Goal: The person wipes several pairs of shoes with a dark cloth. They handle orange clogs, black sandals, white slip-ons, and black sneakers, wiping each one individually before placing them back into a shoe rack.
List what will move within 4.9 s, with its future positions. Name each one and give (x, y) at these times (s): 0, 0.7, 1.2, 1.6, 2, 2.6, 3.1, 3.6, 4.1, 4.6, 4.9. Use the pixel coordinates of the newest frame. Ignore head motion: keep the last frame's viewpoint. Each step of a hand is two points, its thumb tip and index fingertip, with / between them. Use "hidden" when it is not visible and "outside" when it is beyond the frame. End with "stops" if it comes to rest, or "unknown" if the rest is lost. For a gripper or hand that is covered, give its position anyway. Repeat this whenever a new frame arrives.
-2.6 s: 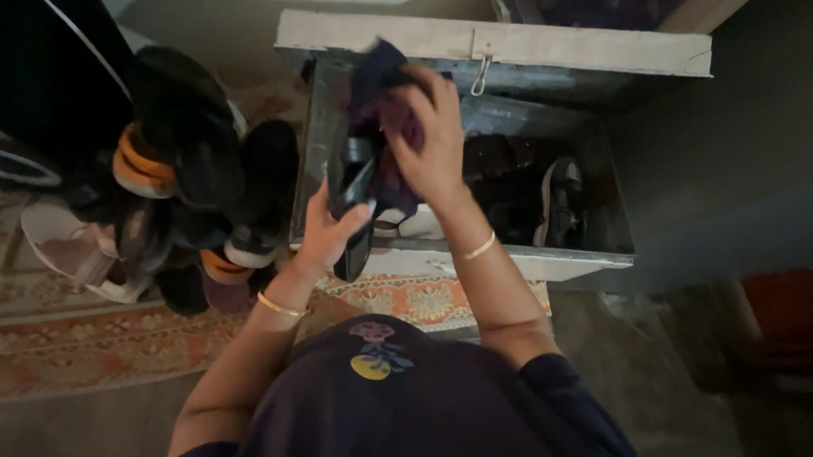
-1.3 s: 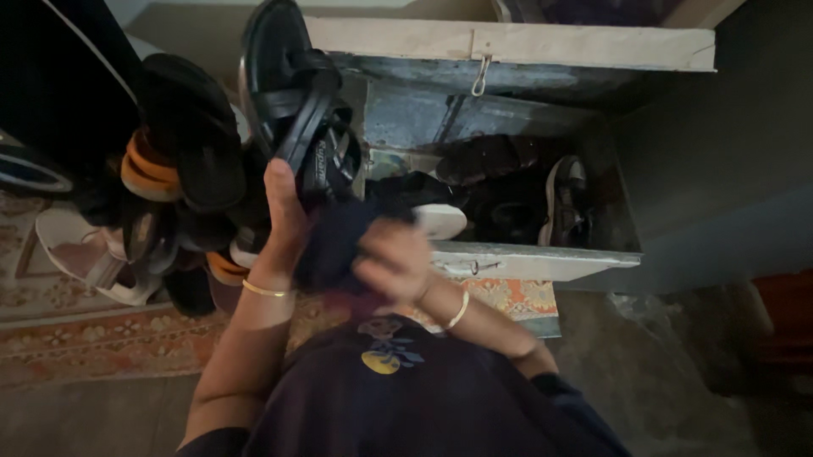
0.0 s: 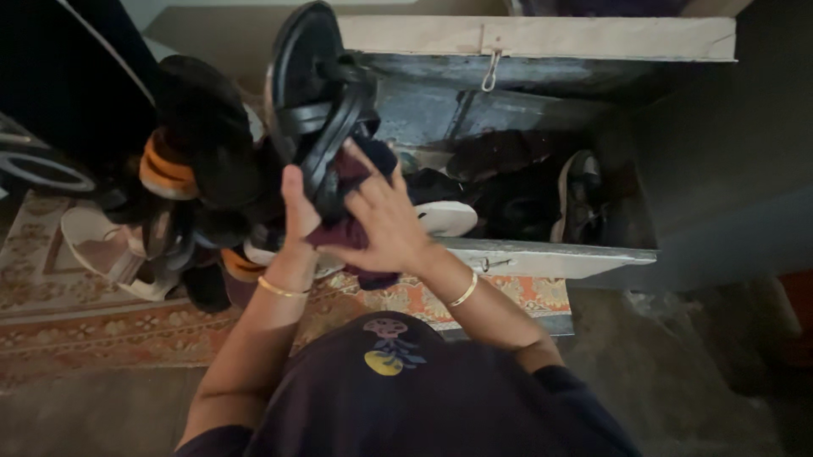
maroon and navy cloth: (346, 228) (373, 226) (364, 227) (379, 235) (363, 248) (410, 179) (429, 164) (409, 253) (429, 89) (446, 106) (419, 94)
black cross-strap sandal: (320, 117) (353, 118) (337, 111) (362, 118) (316, 119) (363, 130) (389, 122) (376, 114) (393, 121) (389, 123) (387, 150)
left hand: (289, 165)/(334, 146) (315, 164)/(364, 147) (283, 150)/(321, 131) (313, 163)/(361, 145) (257, 139)/(305, 111) (304, 143)/(332, 133) (408, 193)/(355, 149) (360, 161)/(326, 126) (388, 195)/(360, 143) (371, 198)/(347, 141) (376, 211)/(360, 153)
right hand: (332, 246)/(349, 198) (355, 227)/(361, 148) (362, 251)/(363, 212) (367, 229)/(368, 188) (367, 278)/(355, 246) (402, 171)/(434, 111) (416, 143)/(428, 137) (401, 229)/(407, 209) (415, 89)/(442, 48) (449, 109)/(456, 69) (414, 30)/(427, 1)

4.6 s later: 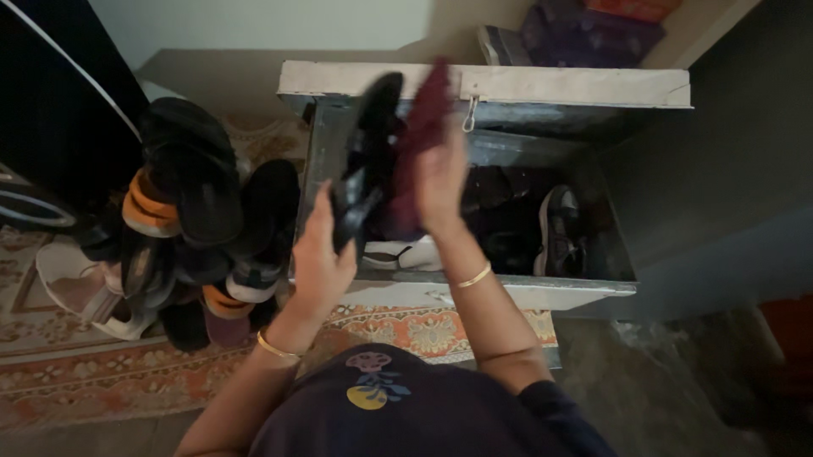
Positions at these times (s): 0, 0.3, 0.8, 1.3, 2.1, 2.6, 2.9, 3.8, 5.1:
maroon and navy cloth: (417, 150) (392, 139) (388, 235) (316, 320) (292, 312) (183, 287) (142, 358) (128, 393) (474, 256)
black cross-strap sandal: (365, 165) (362, 191) (347, 146) (311, 132) (203, 165) (144, 200) (54, 262) (33, 306) hidden
white slip-on shoe: (404, 254) (404, 254) (404, 254) (404, 254) (404, 254) (404, 254) (404, 254) (404, 254) (433, 254)
left hand: (349, 236)/(324, 183) (354, 249)/(337, 194) (324, 221)/(294, 181) (304, 197)/(265, 160) (216, 222)/(160, 193) (183, 294)/(145, 268) (80, 318)/(8, 301) (41, 331)/(29, 330) (423, 264)/(420, 246)
right hand: (420, 153)/(425, 116) (384, 83)/(396, 57) (363, 187)/(362, 166) (316, 317)/(328, 294) (291, 320)/(286, 298) (180, 310)/(181, 244) (149, 405)/(138, 339) (147, 411)/(131, 364) (471, 260)/(493, 240)

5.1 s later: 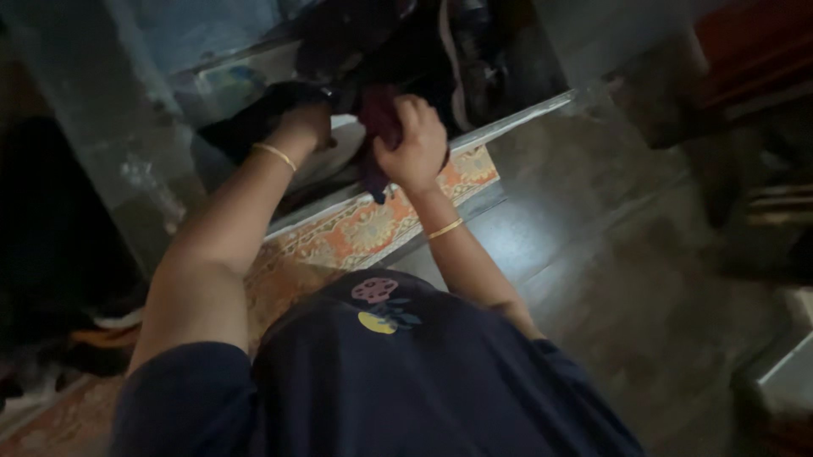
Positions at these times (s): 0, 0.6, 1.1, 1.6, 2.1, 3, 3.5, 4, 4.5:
maroon and navy cloth: (379, 133) (376, 122) (359, 128) (185, 279) (187, 239) (167, 216) (265, 241) (220, 292) (154, 206)
white slip-on shoe: (330, 150) (263, 50) (188, 287) (107, 219) (190, 227) (132, 232) (89, 242) (44, 240) (158, 269)
left hand: (335, 149)/(321, 127) (245, 50)/(220, 24) (30, 278)/(152, 162) (14, 238)/(98, 194) (119, 193)/(129, 127) (85, 239)/(87, 153) (3, 259)/(8, 167) outside (100, 250)/(113, 172)
right hand: (378, 138)/(393, 104) (377, 128)/(391, 88) (360, 116)/(370, 67) (228, 296)/(168, 251) (219, 278)/(191, 173) (197, 267)/(148, 206) (275, 266)/(238, 217) (262, 319)/(230, 291) (181, 252)/(135, 189)

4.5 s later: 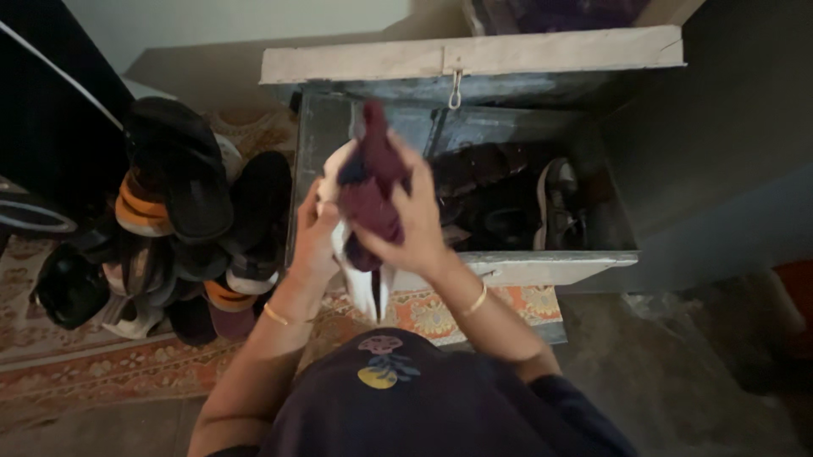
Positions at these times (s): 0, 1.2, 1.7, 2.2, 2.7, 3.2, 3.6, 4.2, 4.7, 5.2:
maroon and navy cloth: (371, 190) (417, 200) (363, 218) (314, 315) (216, 343) (199, 334) (223, 323) (453, 235) (461, 232) (467, 225)
white slip-on shoe: (349, 228) (329, 192) (311, 212) (138, 244) (32, 302) (56, 305) outside stops
glossy black slide sandal: (415, 218) (415, 218) (415, 218) (415, 218) (415, 218) (415, 218) (415, 218) (415, 218) (425, 214) (446, 167)
left hand: (329, 206)/(345, 178) (288, 178)/(305, 150) (278, 185)/(289, 165) (57, 252)/(90, 198) (109, 317)/(78, 318) (69, 307)/(53, 328) (74, 264)/(63, 258) (416, 211)/(412, 184) (421, 226)/(421, 195) (433, 171)/(428, 154)
right hand: (361, 227)/(375, 174) (408, 207)/(421, 172) (342, 217)/(349, 181) (302, 321)/(299, 290) (203, 354)/(198, 316) (190, 355)/(179, 315) (225, 356)/(236, 295) (450, 226)/(462, 210) (458, 227)/(473, 212) (464, 225)/(478, 206)

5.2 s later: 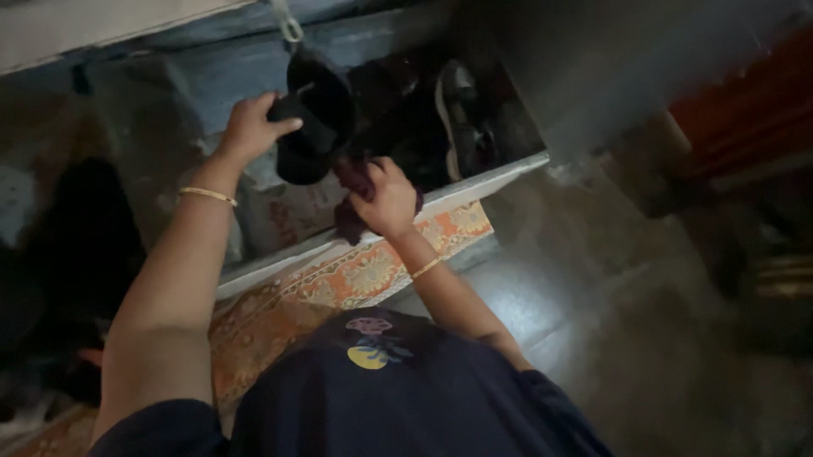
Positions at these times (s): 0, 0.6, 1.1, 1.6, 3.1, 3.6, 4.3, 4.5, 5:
maroon and navy cloth: (354, 190) (377, 139) (255, 225) (342, 269) (251, 202) (277, 317) (220, 335) (179, 288) outside
glossy black slide sandal: (313, 117) (245, 119) (224, 141) (227, 190) (225, 205) (121, 219) (44, 285) (80, 281) outside
left hand: (298, 126)/(284, 103) (233, 99)/(190, 81) (208, 173)/(265, 137) (165, 187)/(254, 155) (198, 203)/(238, 149) (15, 220)/(141, 163) outside/(41, 226) (12, 289)/(86, 224) outside
right hand: (352, 191)/(361, 165) (387, 137)/(399, 111) (261, 241)/(234, 188) (350, 283)/(332, 233) (247, 247)/(250, 183) (281, 325)/(257, 302) (236, 354)/(212, 330) (180, 314)/(161, 270) (108, 454)/(97, 456)

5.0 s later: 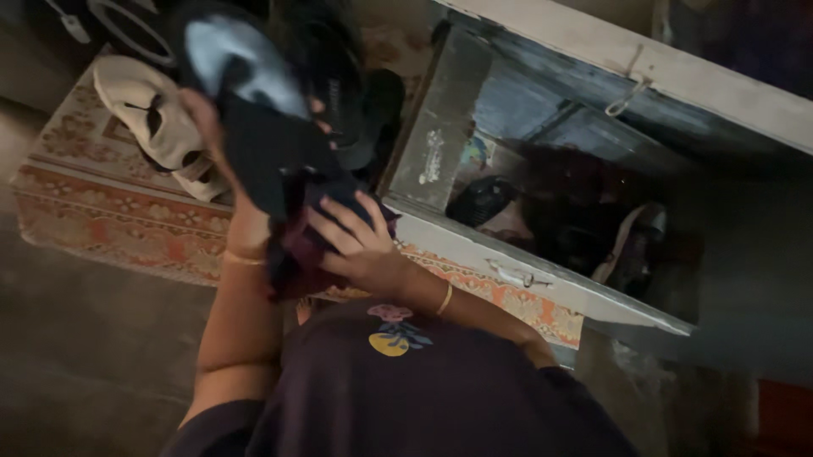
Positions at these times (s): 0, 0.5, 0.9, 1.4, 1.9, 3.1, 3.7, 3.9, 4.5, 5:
maroon and navy cloth: (311, 241) (250, 255) (279, 237) (494, 197) (591, 240) (639, 257) (689, 160) (615, 167) (646, 183) (549, 270)
glossy black slide sandal: (264, 121) (179, 133) (230, 109) hidden hidden hidden hidden hidden hidden hidden
glossy black slide sandal with striped strap: (481, 201) (481, 201) (481, 201) (481, 201) (515, 196) (631, 192) (574, 202) (594, 165) (620, 148) (569, 122)
left hand: (224, 100)/(300, 88) (190, 165)/(203, 141) (225, 131)/(189, 124) (504, 177)/(511, 156) (523, 215)/(555, 203) (600, 192)/(603, 165) (572, 200)/(576, 177) (558, 177)/(564, 159) (589, 177)/(595, 150) (545, 138)/(563, 123)
right hand: (327, 260)/(326, 255) (259, 242)/(234, 238) (291, 232)/(275, 221) (481, 217)/(489, 196) (593, 246)/(618, 233) (675, 223)/(657, 205) (621, 181)/(730, 149) (577, 188)/(652, 150) (596, 207)/(695, 182) (543, 262)/(560, 233)

